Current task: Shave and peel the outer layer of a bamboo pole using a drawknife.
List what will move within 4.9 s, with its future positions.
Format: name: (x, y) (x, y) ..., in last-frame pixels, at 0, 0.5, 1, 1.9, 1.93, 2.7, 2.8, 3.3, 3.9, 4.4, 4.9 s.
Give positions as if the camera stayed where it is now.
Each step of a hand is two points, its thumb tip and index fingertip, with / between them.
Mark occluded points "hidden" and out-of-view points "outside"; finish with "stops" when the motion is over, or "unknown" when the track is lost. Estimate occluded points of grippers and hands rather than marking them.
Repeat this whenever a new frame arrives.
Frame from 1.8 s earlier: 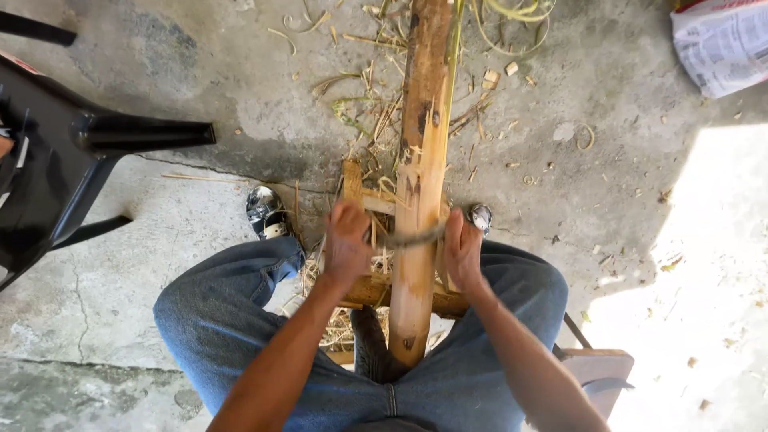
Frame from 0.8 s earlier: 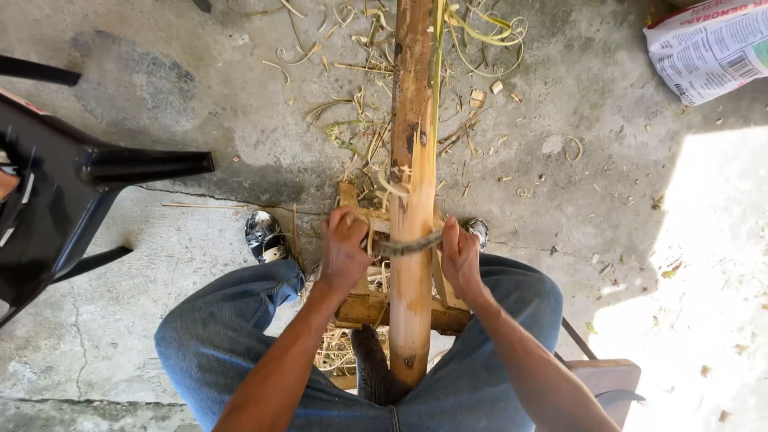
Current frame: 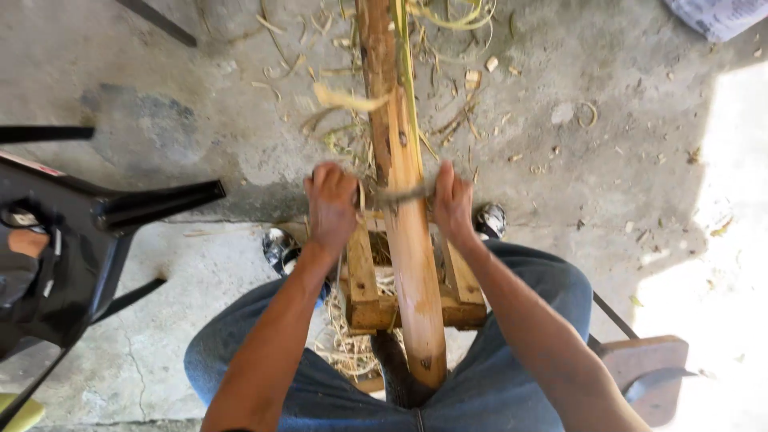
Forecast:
narrow curved knife with dark handle: (386, 198) (380, 236) (372, 201) (364, 82) (365, 65) (367, 138) (368, 194) (345, 87) (357, 215) (373, 222) (391, 174)
left hand: (354, 194)/(354, 184) (354, 218)/(351, 208) (353, 193)/(343, 179) (348, 96)/(337, 82) (349, 79)/(338, 66) (341, 137)/(337, 130) (350, 178)/(342, 172) (331, 92)/(326, 95) (380, 214)/(377, 218) (357, 215)/(345, 222) (369, 161)/(363, 161)
right hand: (443, 160)/(435, 191) (439, 202)/(436, 227) (428, 155)/(422, 187) (431, 78)/(418, 103) (429, 63)/(417, 85) (426, 123)/(415, 146) (431, 156)/(422, 186) (423, 107)/(414, 133) (395, 255)/(399, 240) (425, 240)/(430, 230) (452, 147)/(429, 177)

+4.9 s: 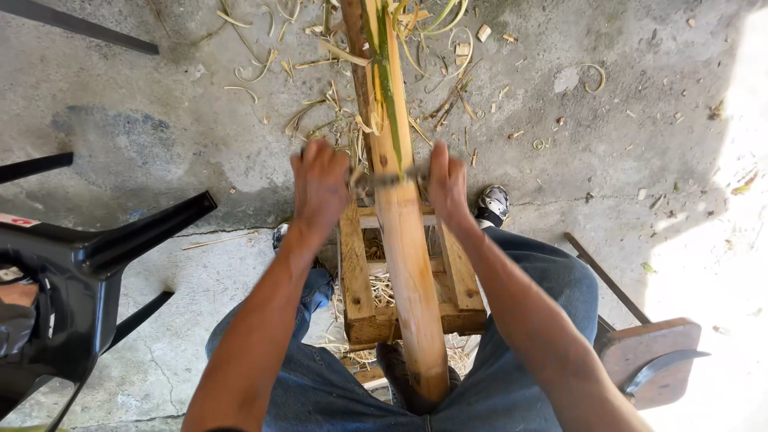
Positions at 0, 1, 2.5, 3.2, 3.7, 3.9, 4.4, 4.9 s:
narrow curved knife with dark handle: (378, 180) (379, 225) (376, 191) (367, 148) (356, 79) outside (339, 191) (351, 211)
left hand: (352, 169)/(345, 171) (351, 206)/(345, 201) (354, 183)/(348, 174) (342, 158)/(338, 143) (327, 79)/(324, 74) (297, 2)/outside (367, 206)/(379, 219) (392, 224)/(383, 236)
right hand: (441, 143)/(420, 176) (437, 181)/(431, 198) (435, 149)/(431, 168) (430, 95)/(420, 128) (425, 42)/(418, 70) (428, 33)/(425, 48) (371, 179)/(415, 145) (363, 183)/(378, 156)

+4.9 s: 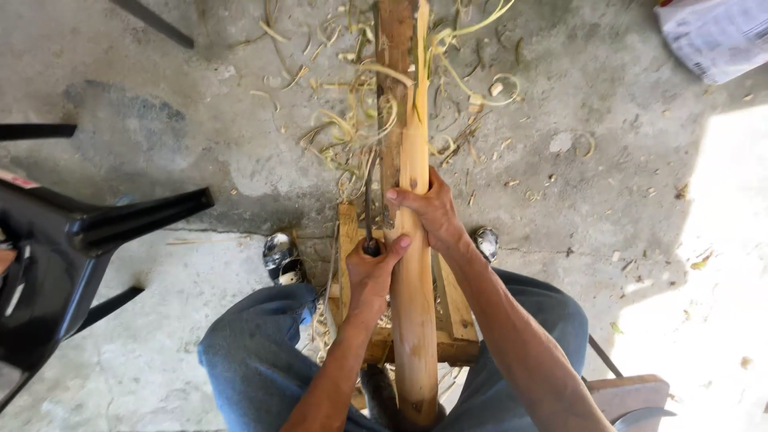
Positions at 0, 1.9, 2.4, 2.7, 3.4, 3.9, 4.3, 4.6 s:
partly peeled bamboo pole: (410, 214) (455, 231) (450, 220) (447, 213) (441, 198) stops
narrow curved knife with dark handle: (368, 216) outside outside outside (281, 334) (420, 317) (438, 272) (454, 218)
left hand: (406, 236)/(392, 246) outside outside outside (256, 337)/(252, 352) (408, 299)/(402, 299) (419, 254)/(418, 256) (440, 210)/(447, 214)
right hand: (389, 192)/(402, 170) (378, 110)/(369, 80) unknown

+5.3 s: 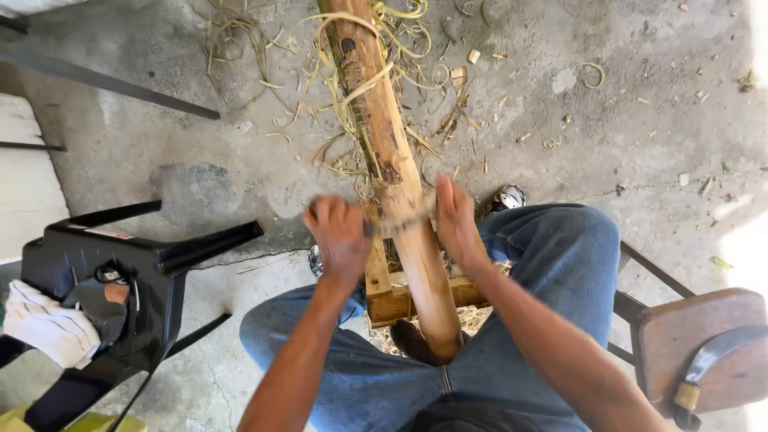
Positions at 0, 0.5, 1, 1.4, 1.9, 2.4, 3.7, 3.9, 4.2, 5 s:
partly peeled bamboo pole: (391, 168) (391, 168) (391, 168) (391, 168) (391, 168) (391, 168) (394, 183) (386, 177) (384, 169) (423, 187)
narrow curved knife with dark handle: (386, 227) (382, 214) (387, 220) (373, 168) (378, 257) (682, 289) (703, 346) stops
wide curved knife with yellow-banded handle: (707, 355) (707, 355) (707, 355) (707, 355) (707, 355) (707, 355) (669, 342) (670, 338) (747, 374) (370, 220)
left hand: (366, 207)/(360, 207) (358, 202)/(356, 205) (362, 204)/(360, 207) (348, 162)/(344, 158) (393, 283)/(371, 265) (597, 353)/(614, 315) (468, 312)/(462, 303) (455, 303)/(452, 294) (450, 299)/(445, 291) (370, 261)/(358, 245)
right hand: (442, 173)/(438, 189) (434, 165)/(430, 195) (440, 167)/(438, 197) (431, 107)/(425, 139) (516, 169)/(507, 192) (649, 301)/(646, 286) (631, 376)/(658, 371) (628, 383)/(651, 375) (677, 382)/(695, 389) (484, 228)/(474, 228)

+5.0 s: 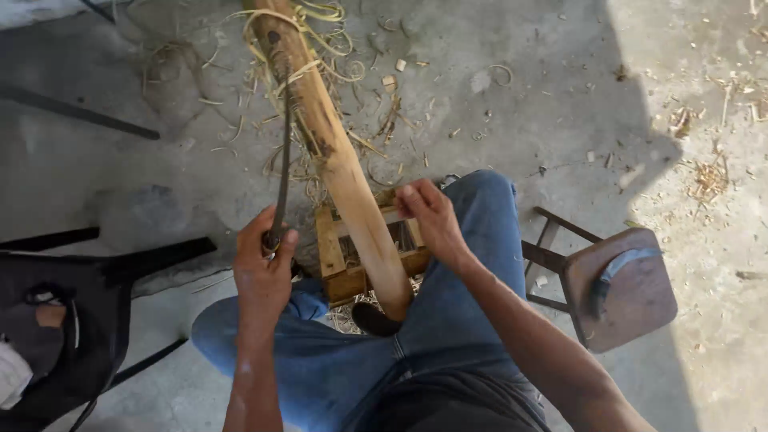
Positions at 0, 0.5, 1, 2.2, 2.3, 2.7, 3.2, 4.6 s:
wide curved knife with yellow-banded handle: (283, 192) (343, 246) (319, 198) (337, 223) (330, 199) (329, 199) (346, 233) (312, 138)
left hand: (294, 235)/(282, 222) (314, 239)/(304, 245) (294, 187)/(287, 198) (307, 199)/(303, 211) (300, 182)/(297, 194) (302, 187)/(297, 193) (317, 216)/(312, 225) (287, 128)/(281, 138)
right hand: (400, 196)/(396, 200) (394, 192)/(388, 217) (386, 159)/(384, 189) (394, 182)/(385, 208) (390, 167)/(382, 195) (389, 165)/(384, 192) (402, 195)/(398, 222) (372, 110)/(367, 140)

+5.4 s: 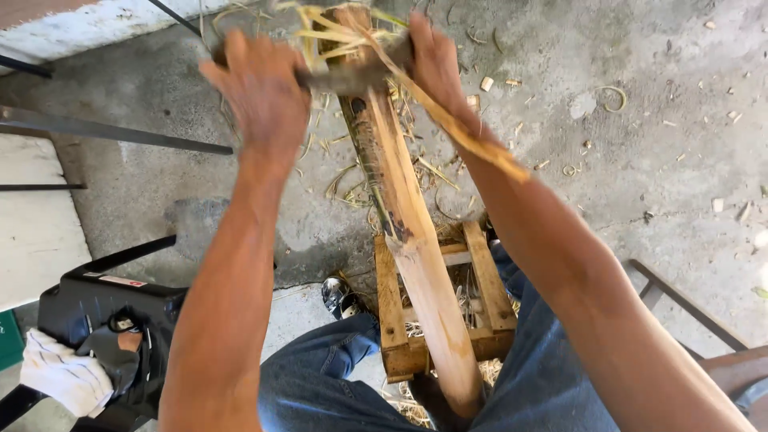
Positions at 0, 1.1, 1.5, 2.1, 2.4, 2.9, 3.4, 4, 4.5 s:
wide curved knife with yellow-banded handle: (336, 79) (376, 240) (326, 116) (362, 206) (309, 60) (413, 304) (404, 291) (386, 251) (367, 182)
left hand: (297, 59)/(297, 81) (335, 214)/(325, 234) (272, 96)/(274, 110) (314, 174)/(313, 191) (259, 63)/(266, 70) (362, 273)/(357, 287) (359, 254)/(355, 266) (346, 249)/(345, 260) (321, 170)/(324, 180)
right hand: (418, 25)/(409, 64) (444, 188)/(446, 219) (403, 45)/(402, 84) (422, 133)/(429, 170) outside/(396, 21) (478, 243)/(480, 260) (454, 219)/(459, 242) (452, 193)/(459, 219) (433, 111)/(430, 146)

